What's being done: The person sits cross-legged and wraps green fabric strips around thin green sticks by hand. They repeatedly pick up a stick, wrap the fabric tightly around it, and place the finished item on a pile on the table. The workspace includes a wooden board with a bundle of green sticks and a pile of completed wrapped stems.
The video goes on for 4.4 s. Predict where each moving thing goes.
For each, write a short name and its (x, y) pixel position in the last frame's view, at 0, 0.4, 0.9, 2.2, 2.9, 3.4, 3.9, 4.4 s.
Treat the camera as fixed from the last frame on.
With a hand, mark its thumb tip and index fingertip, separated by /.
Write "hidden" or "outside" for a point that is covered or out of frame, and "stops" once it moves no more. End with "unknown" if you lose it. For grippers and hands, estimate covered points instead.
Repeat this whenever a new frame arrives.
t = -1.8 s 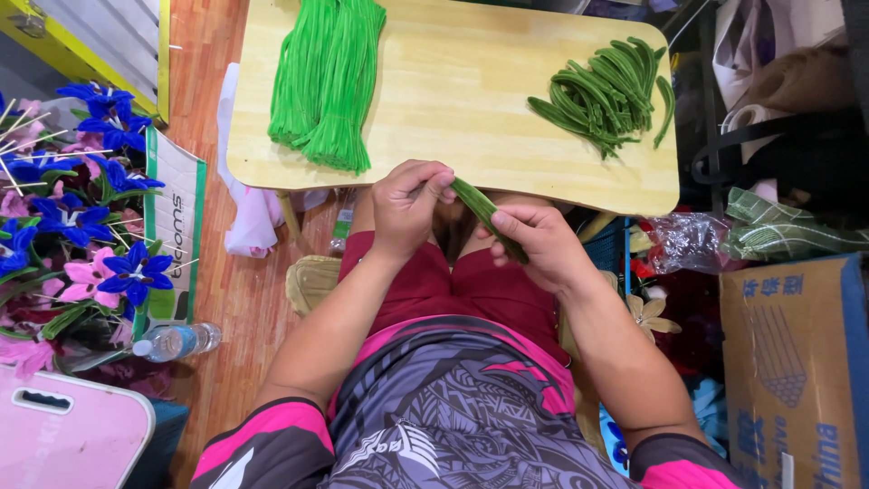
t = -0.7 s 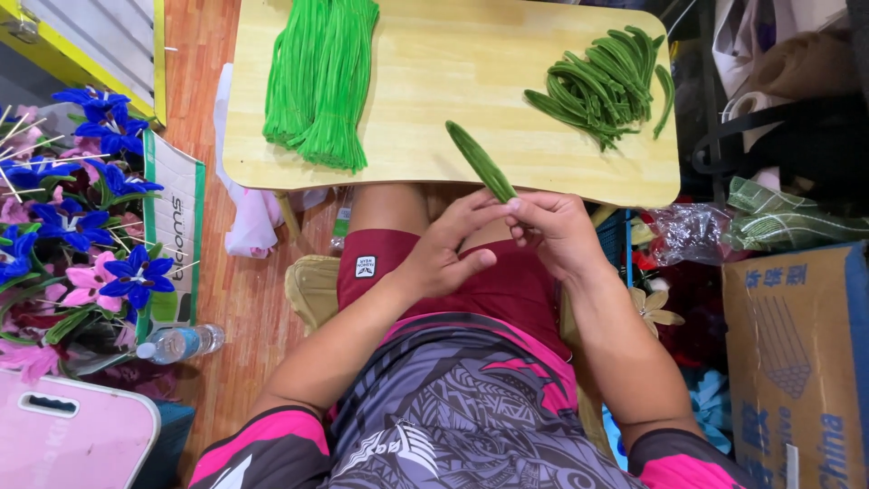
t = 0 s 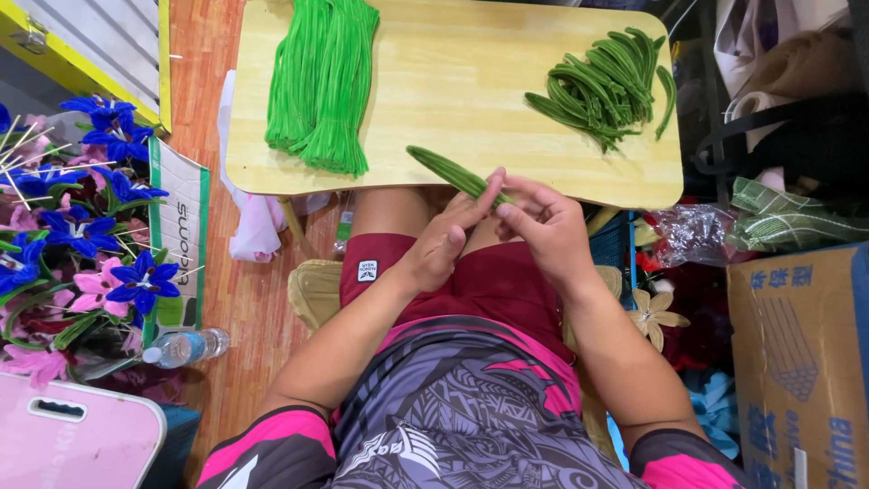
dark green pipe-cleaner leaf: (455, 173) (447, 172) (448, 175) (464, 204) (472, 204) (464, 201) (456, 194) (464, 200)
left hand: (455, 233)/(499, 179) (455, 230)/(497, 168) (494, 226)/(498, 174) (505, 217)/(490, 222) (502, 217)/(496, 218) (493, 211)/(481, 220) (485, 183)/(483, 198) (491, 202)/(485, 209)
right hand: (500, 209)/(504, 181) (492, 196)/(502, 181) (501, 186)/(503, 181) (521, 197)/(526, 199) (508, 196)/(507, 208) (505, 206)/(506, 208) (492, 189)/(501, 191) (497, 195)/(504, 200)

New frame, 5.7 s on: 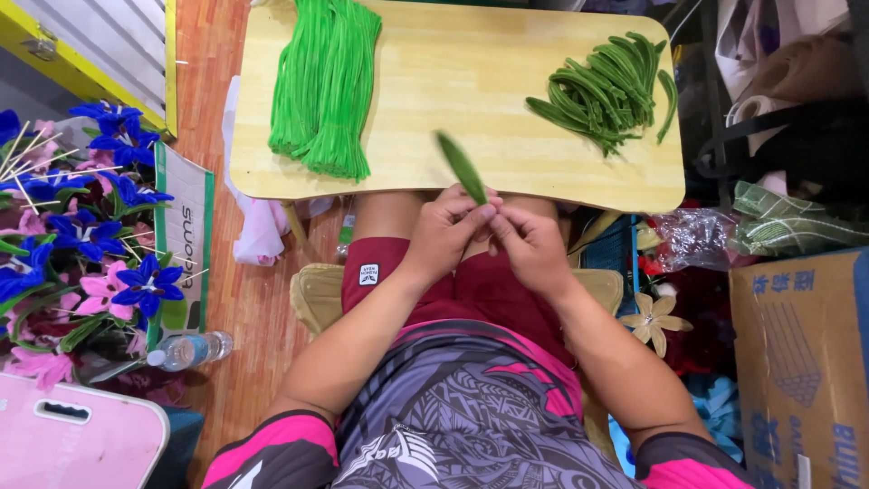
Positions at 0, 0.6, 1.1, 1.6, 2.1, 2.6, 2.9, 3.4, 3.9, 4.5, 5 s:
dark green pipe-cleaner leaf: (462, 168) (449, 164) (464, 197) (593, 47) (585, 69) (593, 68) (604, 56) (478, 121) (471, 145) (457, 160) (593, 49)
left hand: (494, 205)/(498, 209) (479, 186)/(481, 185) (415, 139)/(414, 138) (448, 163)/(449, 169) (447, 168)/(447, 174) (454, 172)/(453, 177) (454, 172)/(454, 176) (493, 167)/(487, 149) (501, 179)/(508, 181) (455, 134)/(452, 124) (431, 130)/(431, 131)
right hand: (490, 212)/(478, 228) (481, 217)/(479, 243) (486, 241)/(481, 258) (616, 73)/(624, 95) (622, 90)/(626, 83) (615, 92)/(616, 102) (627, 82)/(633, 83) (522, 158)/(525, 156) (494, 184)/(484, 203) (479, 195)/(473, 217) (607, 83)/(606, 88)

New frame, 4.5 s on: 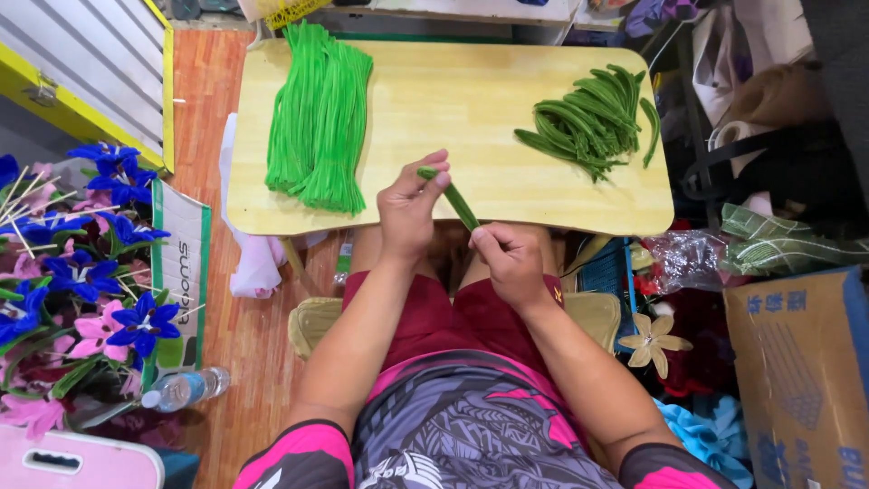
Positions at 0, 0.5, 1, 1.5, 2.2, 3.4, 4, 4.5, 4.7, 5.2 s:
dark green pipe-cleaner leaf: (454, 197) (579, 89) hidden hidden hidden hidden hidden hidden hidden hidden
dark green pipe-cleaner leaf: (654, 129) (654, 129) (649, 115) (671, 95) hidden hidden hidden hidden hidden hidden
bundle of bright green pipe cleaners: (339, 126) (339, 126) (339, 126) (339, 126) (339, 126) (372, 74) (437, 102) (441, 105) stops
left hand: (451, 173)/(448, 164) (427, 168)/(427, 168) (423, 165)/(420, 167) (427, 174)/(425, 177) (429, 175)/(425, 180) (384, 159)/(364, 109) (423, 170)/(424, 152) (425, 176)/(423, 163) (426, 181)/(421, 183) (436, 230)/(412, 249)
right hand: (477, 230)/(471, 252) (594, 119)/(593, 123) (646, 140)/(646, 138) (659, 119)/(673, 123) (581, 126)/(591, 119) (375, 113)/(362, 124) (431, 127)/(423, 128) stops

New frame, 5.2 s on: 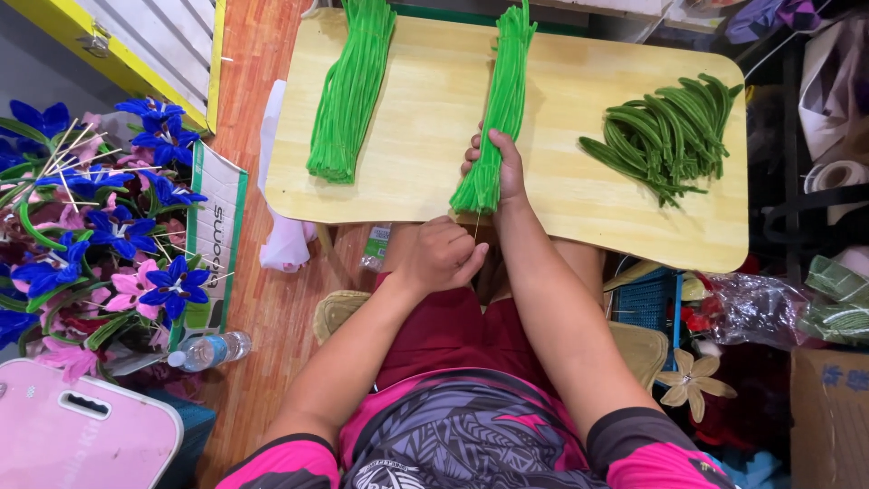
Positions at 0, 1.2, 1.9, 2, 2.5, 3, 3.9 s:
bundle of bright green pipe cleaners: (502, 109) (502, 109) (466, 120) (465, 122) (456, 178) (513, 184) (478, 168)
left hand: (485, 246)/(456, 261) (359, 246)/(357, 226) (435, 63)/(436, 48) (437, 66)/(440, 59) (312, 28)/(308, 51) (363, 224)/(362, 230) (498, 149)/(476, 123)
right hand: (489, 131)/(482, 127) (490, 130)/(480, 127) (478, 163)/(444, 152) (477, 163)/(441, 154) (484, 217)/(447, 205) (520, 227)/(509, 199) (494, 236)/(494, 218)

